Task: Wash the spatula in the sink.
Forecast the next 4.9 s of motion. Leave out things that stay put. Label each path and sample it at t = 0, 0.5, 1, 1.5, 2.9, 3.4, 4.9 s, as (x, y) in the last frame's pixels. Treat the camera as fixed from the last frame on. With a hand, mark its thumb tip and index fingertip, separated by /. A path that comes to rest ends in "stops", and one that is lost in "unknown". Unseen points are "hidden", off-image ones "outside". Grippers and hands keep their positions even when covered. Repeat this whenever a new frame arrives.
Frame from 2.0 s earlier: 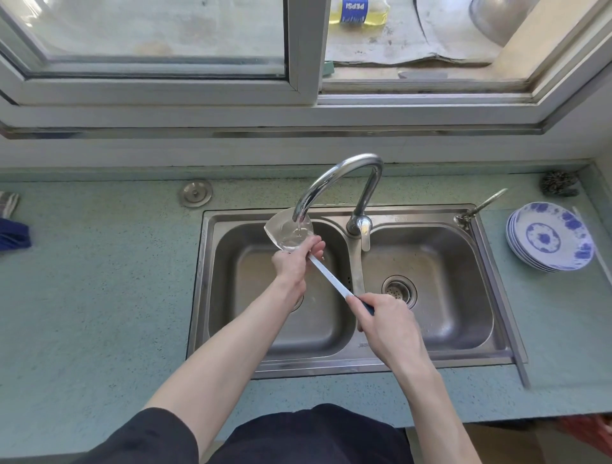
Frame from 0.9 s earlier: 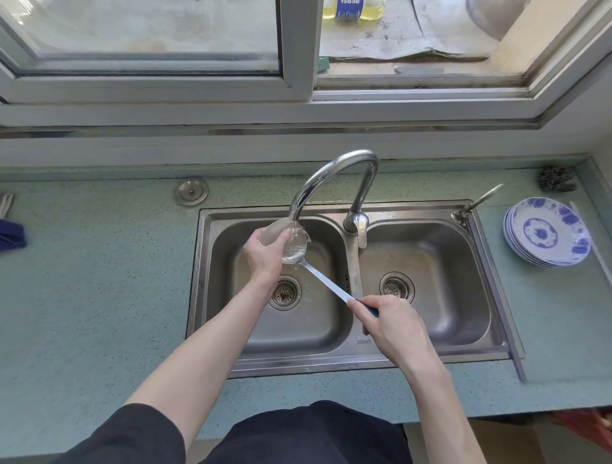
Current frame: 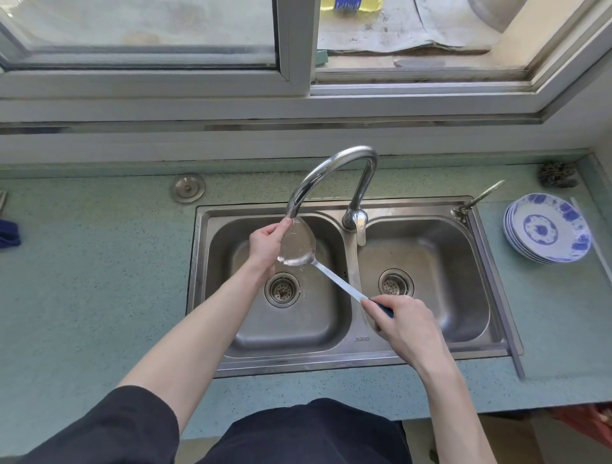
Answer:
metal spatula with blue handle: (336, 278) (326, 273) (320, 270) (307, 250) (302, 229) (299, 235) (302, 248)
left hand: (291, 222)/(294, 227) (269, 221)/(284, 225) (274, 229)/(281, 235) (286, 221)/(293, 225) (315, 240)/(318, 241) (291, 221)/(295, 221) (284, 221)/(292, 224)
right hand: (364, 297)/(366, 311) (352, 297)/(355, 323) (343, 291)/(345, 319) (331, 277)/(330, 292) (323, 252)/(323, 260) (315, 264)/(321, 271) (321, 280)/(327, 291)

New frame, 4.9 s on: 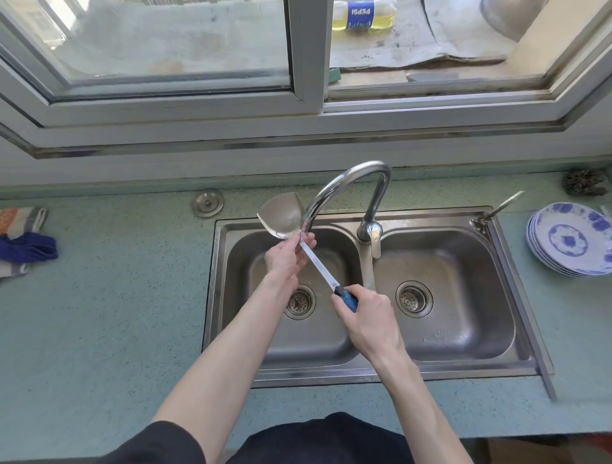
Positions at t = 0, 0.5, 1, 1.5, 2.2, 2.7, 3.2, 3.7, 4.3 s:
metal spatula with blue handle: (317, 261) (316, 247) (324, 264) (326, 260) (313, 251) (314, 253) (317, 247) (313, 254) (333, 269)
left hand: (299, 234)/(307, 237) (333, 263)/(336, 260) (325, 250)/(329, 254) (331, 258)/(327, 257) (323, 260)/(327, 255) (308, 238)/(316, 239) (322, 247)/(329, 247) (307, 240)/(313, 241) (317, 247)/(320, 247)
right hand: (335, 293)/(341, 304) (330, 271)/(335, 279) (337, 273)/(327, 301) (333, 294)/(335, 305) (322, 284)/(324, 288) (321, 285)/(325, 292) (321, 279)/(324, 287) (317, 287)/(320, 292) (344, 299)/(353, 307)

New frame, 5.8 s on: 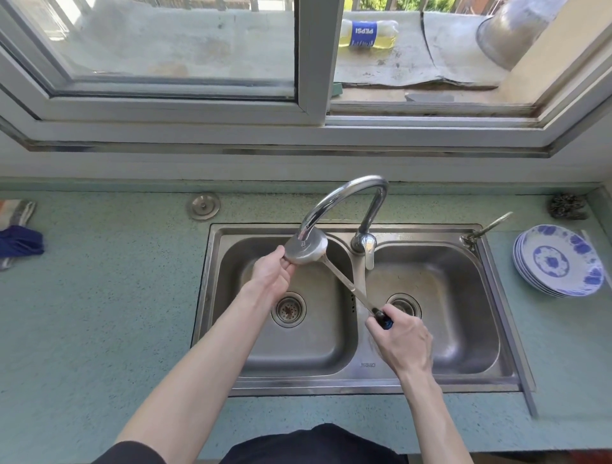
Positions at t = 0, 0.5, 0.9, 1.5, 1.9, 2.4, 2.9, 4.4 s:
metal spatula with blue handle: (344, 280) (350, 278) (335, 283) (335, 294) (309, 265) (321, 289) (329, 284) (328, 283)
left hand: (284, 248)/(294, 245) (297, 245)/(298, 241) (291, 238)/(287, 233) (333, 270)/(326, 255) (343, 297)/(343, 267) (301, 256)/(286, 235) (320, 265)/(306, 239) (332, 293)/(321, 263)
right hand: (371, 318)/(384, 332) (374, 318)/(385, 331) (361, 317)/(372, 328) (355, 322)/(365, 331) (337, 308)/(344, 315) (338, 318)/(346, 328) (344, 310)/(353, 321) (337, 307)/(342, 318)

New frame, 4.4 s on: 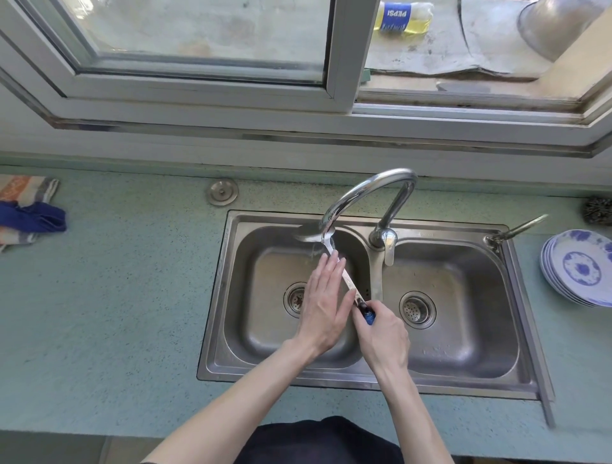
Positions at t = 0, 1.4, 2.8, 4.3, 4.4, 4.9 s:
metal spatula with blue handle: (346, 277) (325, 239) (363, 282) (351, 305) (355, 305) (357, 306)
left hand: (350, 287)/(340, 256) (320, 236)/(325, 233) (354, 269)/(353, 270) (355, 303)/(357, 300) (356, 300)/(360, 298) (361, 301)/(361, 298)
right hand: (355, 302)/(359, 313) (335, 268)/(342, 273) (381, 317)/(382, 314) (392, 248)/(391, 262) (390, 249)/(391, 265) (386, 255)/(390, 275)

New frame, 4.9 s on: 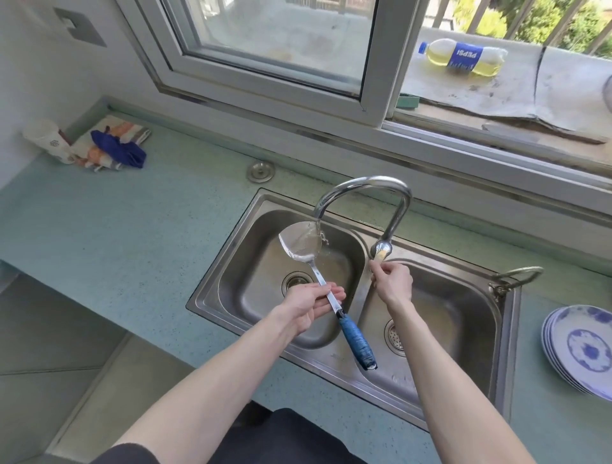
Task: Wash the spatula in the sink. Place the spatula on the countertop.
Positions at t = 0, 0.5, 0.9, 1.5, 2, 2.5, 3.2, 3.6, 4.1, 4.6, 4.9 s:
metal spatula with blue handle: (328, 293) (323, 297) (310, 294) (317, 305) (292, 302) (163, 345) outside outside outside hidden hidden
left hand: (331, 288)/(335, 289) (326, 295)/(330, 294) (310, 287)/(310, 287) (312, 293)/(307, 294) (294, 298)/(297, 293) (170, 335)/(176, 327) outside outside outside unknown
right hand: (373, 261)/(371, 280) (372, 268)/(363, 290) (325, 325)/(333, 323) (336, 329)/(327, 338) (315, 333)/(316, 342) (181, 368)/(196, 386) outside outside outside unknown

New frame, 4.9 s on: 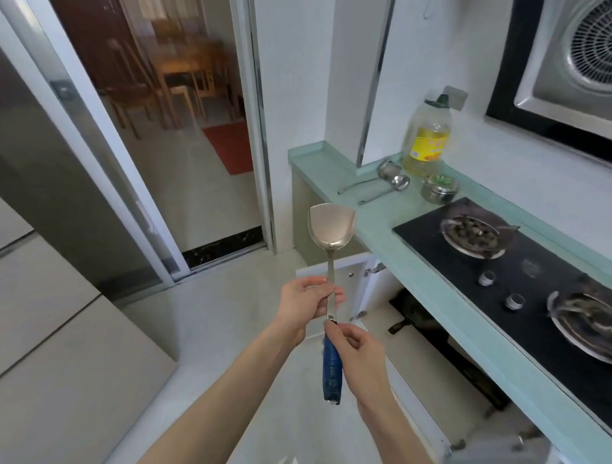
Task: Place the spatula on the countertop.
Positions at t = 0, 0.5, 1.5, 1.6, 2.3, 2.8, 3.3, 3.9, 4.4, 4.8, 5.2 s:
metal spatula with blue handle: (332, 302) (303, 229) (320, 166) (322, 164) (360, 179) (384, 195) (391, 205) (392, 207) (391, 207) (391, 207) (391, 199)
left hand: (332, 287)/(326, 283) (305, 223)/(302, 222) (323, 165)/(323, 166) (326, 164)/(326, 164) (365, 178)/(365, 178) (388, 194)/(388, 193) (395, 204)/(396, 204) (397, 205)/(396, 205) (394, 204)/(395, 204) (394, 205)/(395, 204) (390, 193)/(393, 194)
right hand: (328, 322)/(324, 332) (296, 243)/(294, 251) (311, 172)/(308, 177) (312, 169)/(309, 174) (349, 180)/(347, 183) (373, 198)/(374, 201) (382, 206)/(382, 208) (380, 210)/(380, 211) (380, 209)/(380, 212) (380, 210)/(380, 212) (384, 202)/(389, 207)

